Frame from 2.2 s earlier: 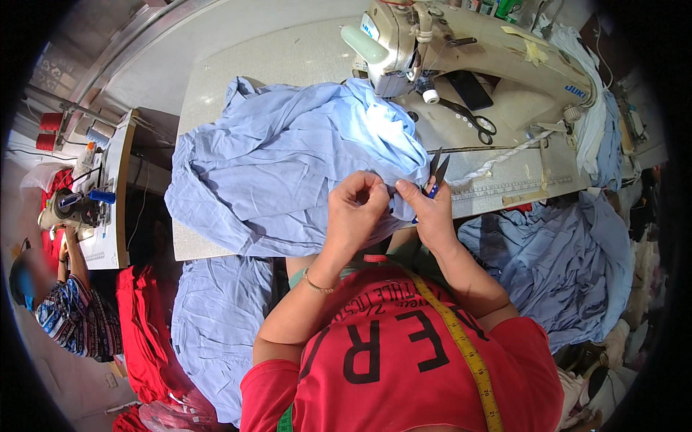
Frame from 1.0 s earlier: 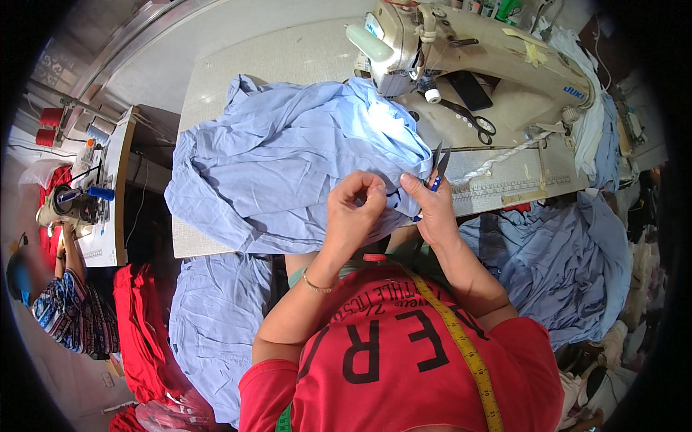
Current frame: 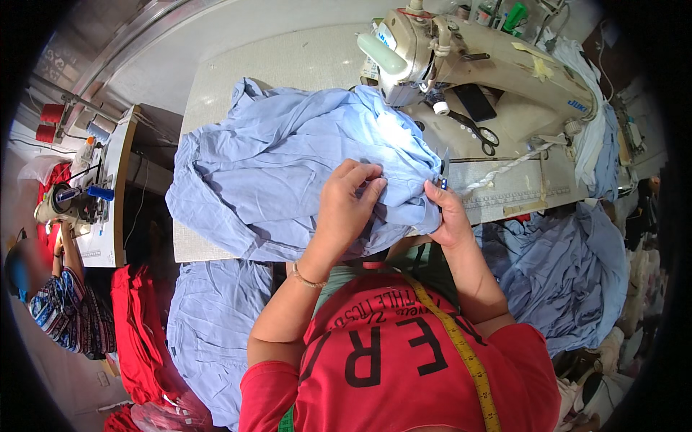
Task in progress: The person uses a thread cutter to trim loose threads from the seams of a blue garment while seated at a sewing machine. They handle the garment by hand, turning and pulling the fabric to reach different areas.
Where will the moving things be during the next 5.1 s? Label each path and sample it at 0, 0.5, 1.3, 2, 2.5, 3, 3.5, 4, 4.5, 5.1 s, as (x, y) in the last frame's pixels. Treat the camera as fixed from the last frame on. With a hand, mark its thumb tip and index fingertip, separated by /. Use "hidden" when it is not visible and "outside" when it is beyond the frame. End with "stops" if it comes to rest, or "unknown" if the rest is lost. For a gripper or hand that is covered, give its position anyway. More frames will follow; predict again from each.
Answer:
light blue garment: (303, 171) (303, 169) (304, 169) (300, 169) (312, 187) (312, 182) (297, 189) (298, 204) (327, 184) (287, 148)
blue-handled thread cutter: (444, 178) (442, 177) (442, 177) (478, 165) (466, 164) stops
left hand: (379, 181)/(378, 171) (371, 181)/(370, 179) (371, 186)/(370, 186) (347, 228)/(345, 214) (315, 167)/(322, 154) (328, 150)/(321, 148) (322, 155)/(313, 153) (336, 189)/(332, 181) (348, 192)/(351, 189) (211, 168)/(216, 168)
right hand: (427, 181)/(408, 170) (427, 175)/(406, 170) (427, 175)/(408, 172) (462, 164)/(471, 145) (378, 165)/(376, 139) (374, 156)/(360, 144) (351, 173)/(345, 144) (349, 173)/(340, 149) (361, 182)/(352, 159) (232, 139)/(222, 126)

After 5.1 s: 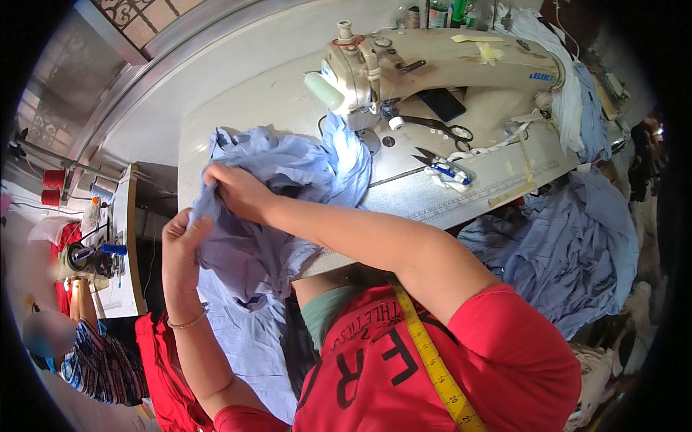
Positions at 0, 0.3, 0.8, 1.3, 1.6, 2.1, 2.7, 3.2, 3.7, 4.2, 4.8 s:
light blue garment: (270, 189) (266, 208) (269, 204) (263, 207) stops
blue-handled thread cutter: (441, 167) (441, 167) (432, 161) (405, 172) (352, 216) (350, 215) (348, 214) (347, 213) (346, 211) (345, 212) (341, 210)
white braided fabric cord: (487, 149) (487, 149) (487, 149) (464, 150) (448, 170) stops
left hand: (207, 219)/(211, 219) (256, 224)/(256, 215) (314, 209)/(324, 207) (310, 213)/(325, 209) (309, 212)/(326, 212) (311, 212)/(327, 212) (313, 210)/(327, 213) (319, 216)/(327, 211) (312, 215)/(322, 208) stops
right hand: (222, 189)/(211, 180) (258, 169)/(244, 169) (440, 170)/(433, 156) (405, 166)/(399, 166) (349, 228)/(350, 208) (349, 224)/(353, 207) (347, 222)/(352, 207) stops

